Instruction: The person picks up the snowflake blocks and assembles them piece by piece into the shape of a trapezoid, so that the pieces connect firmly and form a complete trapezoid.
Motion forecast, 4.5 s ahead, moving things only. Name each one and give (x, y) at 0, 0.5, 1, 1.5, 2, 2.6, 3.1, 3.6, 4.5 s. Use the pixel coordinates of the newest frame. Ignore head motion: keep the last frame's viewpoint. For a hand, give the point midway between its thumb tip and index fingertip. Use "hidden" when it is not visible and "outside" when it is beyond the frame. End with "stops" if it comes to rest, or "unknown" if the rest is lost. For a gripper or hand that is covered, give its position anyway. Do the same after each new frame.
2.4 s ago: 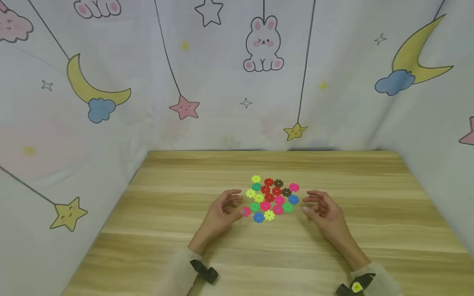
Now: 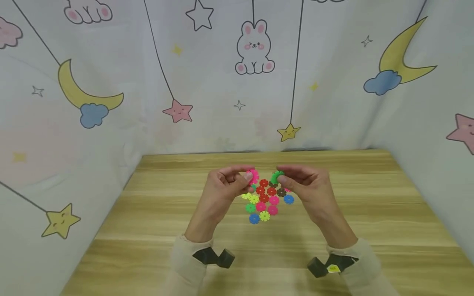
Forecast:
pink snowflake block: (253, 176) (261, 184) (265, 188) (267, 189) (245, 174) (242, 173) (243, 173) (244, 175) (257, 183)
green snowflake block: (277, 178) (272, 181) (274, 186) (273, 183) (252, 166) (248, 165) (249, 165) (249, 165) (263, 175)
pink snowflake block: (289, 187) (289, 187) (289, 187) (289, 187) (289, 187) (289, 187) (290, 188) (285, 184) (272, 180)
left hand: (249, 173) (256, 180) (262, 184) (263, 182) (240, 167) (237, 165) (237, 165) (239, 167) (252, 177)
right hand: (273, 173) (270, 178) (270, 184) (268, 183) (284, 169) (286, 183) (283, 184) (279, 181) (268, 180)

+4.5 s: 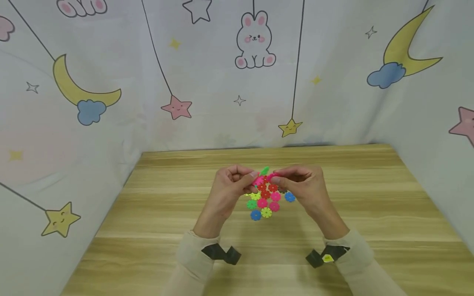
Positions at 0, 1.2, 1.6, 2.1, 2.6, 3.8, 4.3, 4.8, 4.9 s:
pink snowflake block: (258, 180) (268, 182) (270, 176) (293, 168) (300, 183) (289, 176) stops
green snowflake block: (264, 171) (272, 171) (276, 167) (299, 163) (305, 178) (296, 174) stops
pink snowflake block: (273, 177) (274, 178) (281, 172) (302, 168) (308, 182) (294, 179) (294, 179) hidden hidden
yellow snowflake block: (248, 191) (248, 191) (248, 191) (248, 191) (248, 191) (246, 191) (246, 185) (254, 183) (257, 183)
blue snowflake block: (290, 197) (290, 197) (290, 197) (290, 197) (290, 197) (288, 196) (290, 190) (283, 186) (281, 186)
left hand: (253, 174) (261, 175) (257, 170) (237, 171) (241, 183) (245, 188) (244, 183) (252, 180) (254, 180)
right hand: (269, 177) (270, 179) (276, 173) (296, 168) (302, 182) (283, 195) (283, 190) (279, 184) (277, 183)

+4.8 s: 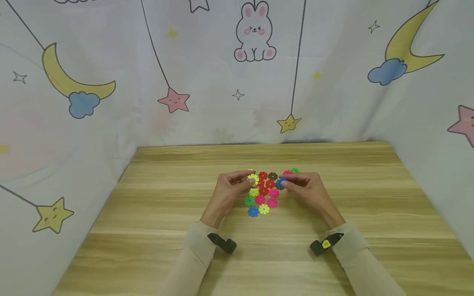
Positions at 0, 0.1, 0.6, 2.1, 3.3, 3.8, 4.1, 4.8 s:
yellow snowflake block: (253, 179) (255, 180) (263, 183) (262, 182) (250, 175) (253, 176) (256, 179) (264, 186)
blue snowflake block: (281, 183) (280, 182) (275, 182) (269, 176) (254, 166) (257, 168) (261, 171) (268, 177)
brown snowflake block: hidden hidden hidden hidden (280, 187) (281, 181) (273, 176) (271, 182)
left hand: (250, 176) (252, 176) (260, 180) (256, 176) (245, 169) (248, 171) (251, 174) (258, 180)
right hand: (277, 180) (275, 180) (270, 181) (270, 176) (273, 183) (273, 178) (270, 176) (266, 182)

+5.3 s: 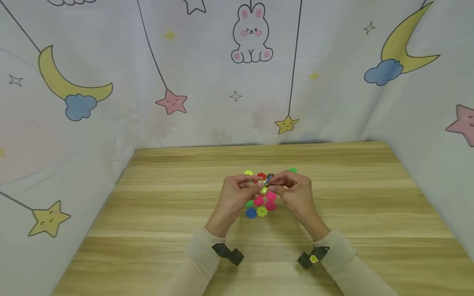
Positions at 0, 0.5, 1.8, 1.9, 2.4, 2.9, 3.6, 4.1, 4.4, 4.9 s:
yellow snowflake block: (264, 188) (265, 180) (274, 180) (274, 180) (274, 179) (284, 182) (288, 178) stops
blue snowflake block: (269, 178) (269, 173) (280, 173) (281, 173) (279, 170) (283, 171) (289, 172) stops
pink snowflake block: (271, 197) (271, 197) (271, 197) (271, 197) (271, 197) (271, 197) (272, 196) (273, 191) (272, 188) (269, 187)
left hand: (259, 182) (255, 176) (246, 188) (246, 187) (246, 187) (247, 189) (248, 191) (251, 194) (251, 193) (255, 186)
right hand: (264, 184) (269, 178) (273, 185) (272, 185) (272, 179) (273, 180) (264, 190) (267, 185) stops

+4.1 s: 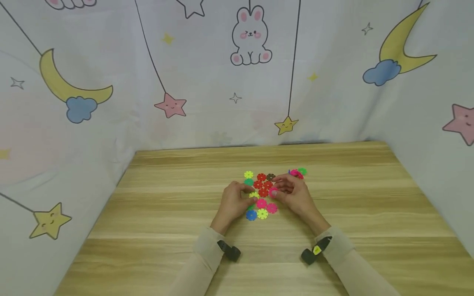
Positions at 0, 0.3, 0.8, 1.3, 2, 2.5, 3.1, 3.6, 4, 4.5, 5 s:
yellow snowflake block: (254, 195) (255, 194) (260, 190) (262, 191) (260, 187) (247, 177) (249, 183) (253, 181) (260, 183) (262, 187) (266, 191)
pink snowflake block: (273, 192) (272, 188) (269, 188) (270, 189) (269, 185) (251, 172) (254, 173) (257, 174) (263, 176) (265, 179) (270, 184)
pink snowflake block: (272, 208) (272, 208) (272, 208) (272, 208) (272, 208) (272, 208) (274, 204) (273, 186) (272, 183) (272, 182) (275, 187)
left hand: (251, 195) (252, 194) (255, 187) (258, 187) (255, 183) (241, 174) (246, 179) (249, 177) (255, 181) (256, 185) (260, 188)
right hand: (268, 186) (268, 184) (266, 184) (264, 187) (264, 181) (265, 198) (265, 196) (271, 178) (271, 176) (270, 176) (268, 181)

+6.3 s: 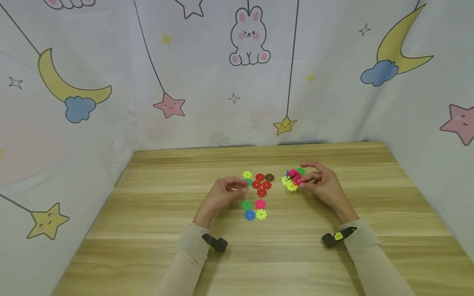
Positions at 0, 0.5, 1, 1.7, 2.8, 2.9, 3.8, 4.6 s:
green snowflake block: (247, 205) (247, 205) (247, 205) (247, 204) (246, 199) (247, 201) (249, 187) (254, 169)
yellow snowflake block: (261, 215) (261, 215) (261, 215) (260, 214) (266, 212) (265, 213) (267, 192) (266, 164)
pink snowflake block: (261, 205) (261, 205) (261, 205) (261, 205) (251, 220) stops
blue snowflake block: (250, 215) (250, 215) (250, 215) (250, 215) (243, 229) stops
left hand: (243, 187) (242, 194) (244, 199) (245, 202) (246, 197) (246, 197) (248, 184) (251, 165)
right hand: (294, 174) (296, 177) (282, 178) (254, 206) (253, 210) (253, 210) (263, 188) (263, 163)

